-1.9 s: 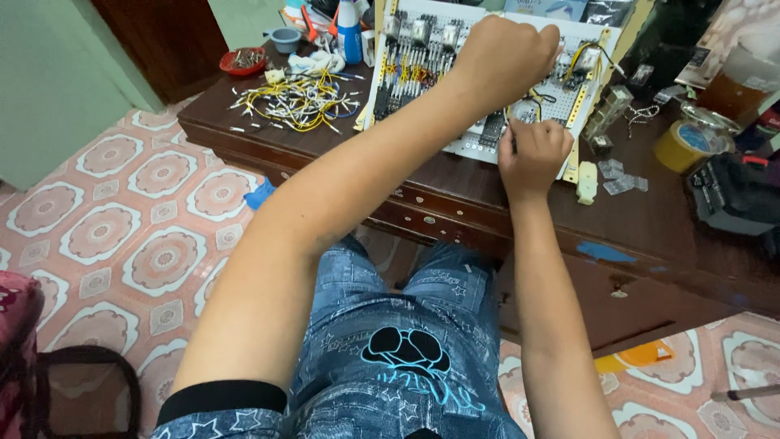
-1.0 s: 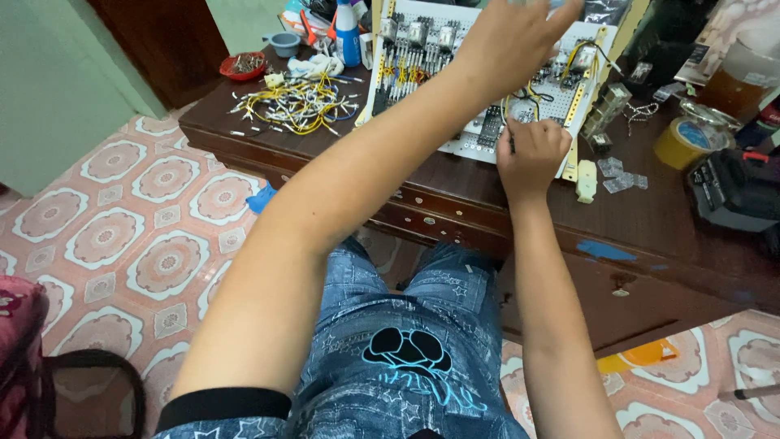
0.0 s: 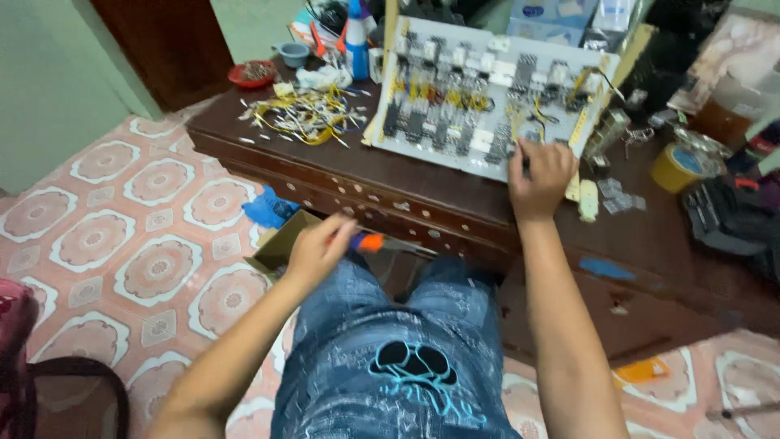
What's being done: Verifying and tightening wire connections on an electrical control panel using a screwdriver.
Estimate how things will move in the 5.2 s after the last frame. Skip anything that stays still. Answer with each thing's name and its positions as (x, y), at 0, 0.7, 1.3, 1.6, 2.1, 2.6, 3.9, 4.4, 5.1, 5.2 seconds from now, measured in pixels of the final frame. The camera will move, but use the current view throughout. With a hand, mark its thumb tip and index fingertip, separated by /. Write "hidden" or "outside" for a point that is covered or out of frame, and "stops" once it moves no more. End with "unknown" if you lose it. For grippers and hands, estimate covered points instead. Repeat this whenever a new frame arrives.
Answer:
blue and orange screwdriver: (370, 243) (313, 280) (414, 170) (486, 92) hidden hidden hidden hidden hidden hidden
short yellow wire with white ends: (513, 126) (408, 138) (320, 149) stops
left hand: (353, 229)/(357, 228) (285, 265)/(299, 272) (392, 175)/(392, 161) (480, 98)/(485, 78) (490, 108)/(509, 93) (492, 107)/(523, 96) (532, 67)/(517, 59) (510, 84)/(520, 77) stops
right hand: (520, 148)/(519, 143) (325, 132)/(332, 98) (516, 125)/(521, 125) (500, 112)/(520, 115) (505, 112)/(513, 117) (507, 116)/(511, 112) (501, 113)/(510, 114) (510, 106)/(507, 114) (504, 114)/(505, 112) (506, 115)/(503, 109)

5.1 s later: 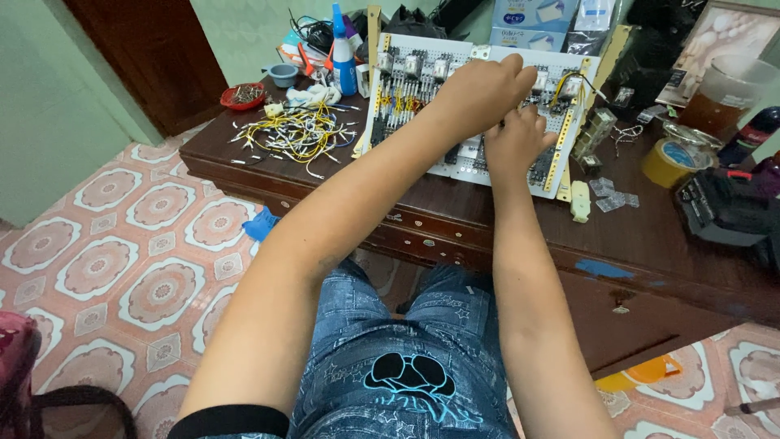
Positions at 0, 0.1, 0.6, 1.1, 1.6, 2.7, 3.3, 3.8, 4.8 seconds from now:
left hand: (500, 92)/(512, 85) (501, 91)/(508, 86) (499, 104)/(531, 95) (508, 92)/(571, 59) (511, 70)/(545, 36) (520, 67)/(536, 43) (537, 74)/(576, 35) (550, 74)/(537, 48) (315, 294)/(325, 304)
right hand: (496, 119)/(496, 117) (497, 120)/(494, 115) (490, 106)/(498, 95) (493, 107)/(500, 103) (492, 117)/(502, 118) (499, 107)/(506, 129) (493, 112)/(502, 120) (490, 114)/(503, 110) (469, 129)/(499, 126)

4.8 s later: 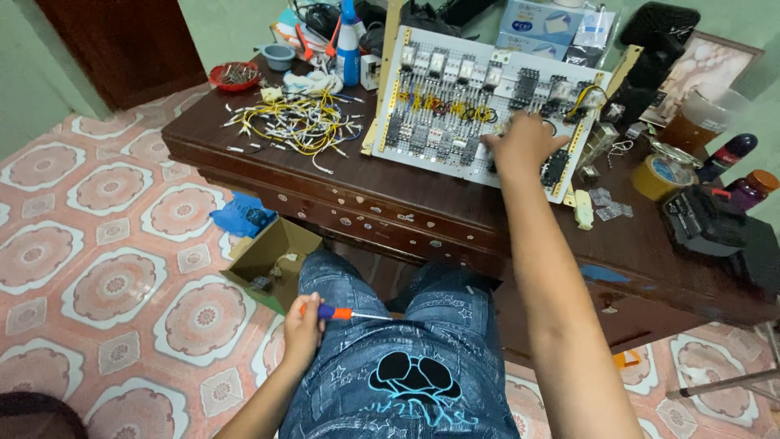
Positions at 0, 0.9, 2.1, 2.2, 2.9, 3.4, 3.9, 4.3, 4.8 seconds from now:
blue and orange screwdriver: (341, 313) (344, 315) (339, 313) (339, 312) (337, 311) (343, 313) (337, 313) (369, 255) (510, 106)
left hand: (314, 295)/(324, 305) (316, 297)/(324, 305) (312, 296)/(320, 304) (312, 295)/(320, 304) (307, 296)/(316, 303) (315, 296)/(323, 304) (310, 300)/(316, 309) (346, 261)/(344, 249) (500, 116)/(503, 91)
right hand: (479, 135)/(508, 133) (384, 148)/(392, 141) (485, 139)/(492, 137) (485, 140)/(491, 137) (501, 125)/(508, 124) (406, 135)/(409, 143) (325, 148)/(317, 119) (534, 163)/(542, 151) (530, 163)/(552, 149)

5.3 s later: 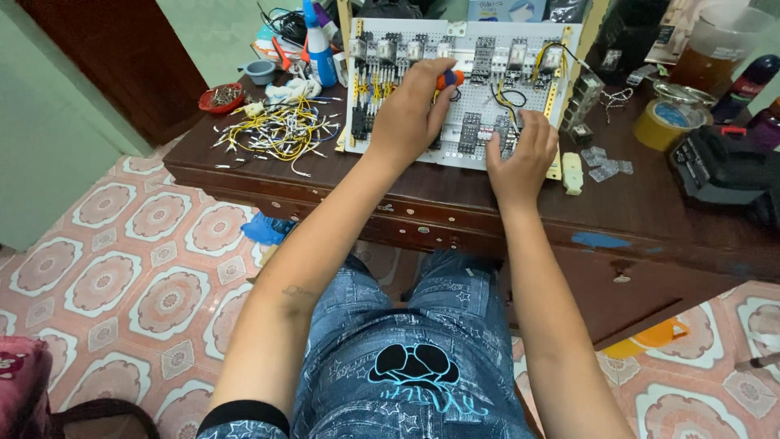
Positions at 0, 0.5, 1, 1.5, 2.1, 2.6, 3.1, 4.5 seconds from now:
blue and orange screwdriver: (455, 78) (455, 77) hidden hidden hidden hidden hidden (458, 46)
left hand: (450, 92)/(450, 63) (454, 87)/(452, 58) (478, 58)/(468, 51) (489, 63)/(492, 20) (472, 71)/(487, 41) (439, 76)/(495, 59) (460, 71)/(486, 45) (475, 56)/(467, 30)

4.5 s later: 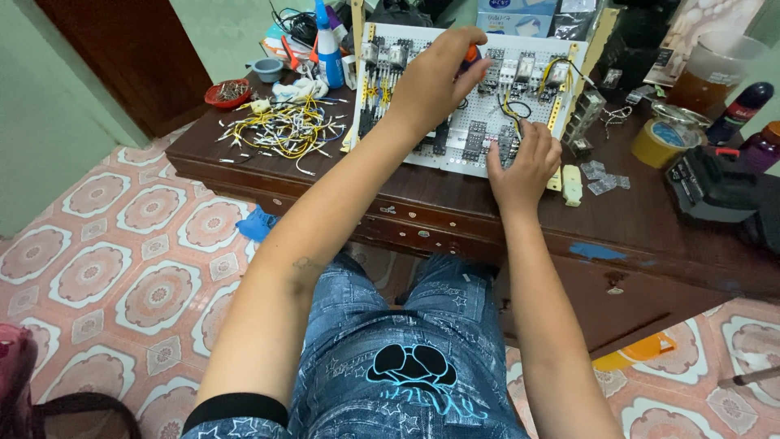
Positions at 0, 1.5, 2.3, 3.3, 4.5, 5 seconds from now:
left hand: (488, 65)/(481, 40) (483, 71)/(502, 36) (509, 73)/(492, 40) (494, 72)/(493, 66) (498, 72)/(481, 67) (498, 65)/(489, 55)

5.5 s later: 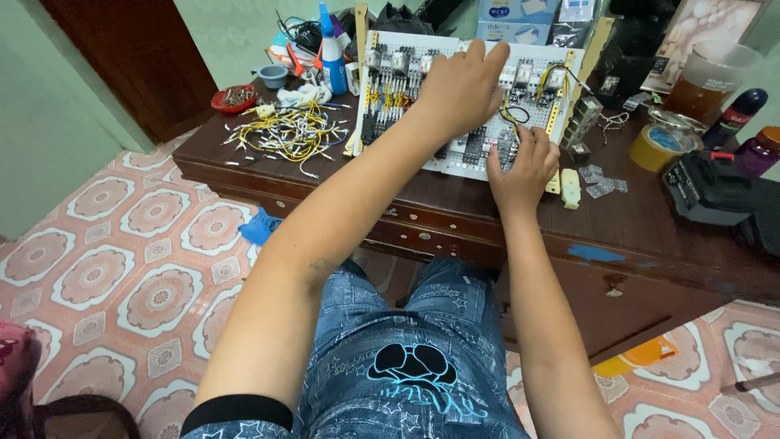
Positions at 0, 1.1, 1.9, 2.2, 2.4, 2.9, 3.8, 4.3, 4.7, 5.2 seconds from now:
blue and orange screwdriver: hidden hidden hidden (482, 87) (460, 142) (411, 264) (508, 78) (502, 66) stops
left hand: (500, 83)/(500, 51) (518, 90)/(507, 67) (487, 78)/(505, 70) (498, 91)/(495, 81) (500, 101)/(496, 94) (416, 282)/(418, 275) (320, 304)/(324, 298) (333, 309)/(338, 297) stops
right hand: (495, 147)/(518, 128) (496, 148)/(519, 128) (496, 149)/(518, 129) (495, 150)/(516, 129) (497, 147)/(525, 125) (418, 286)/(401, 257) (519, 76)/(547, 38) (515, 71)/(536, 41) (510, 73)/(526, 43) (509, 70)/(526, 38)

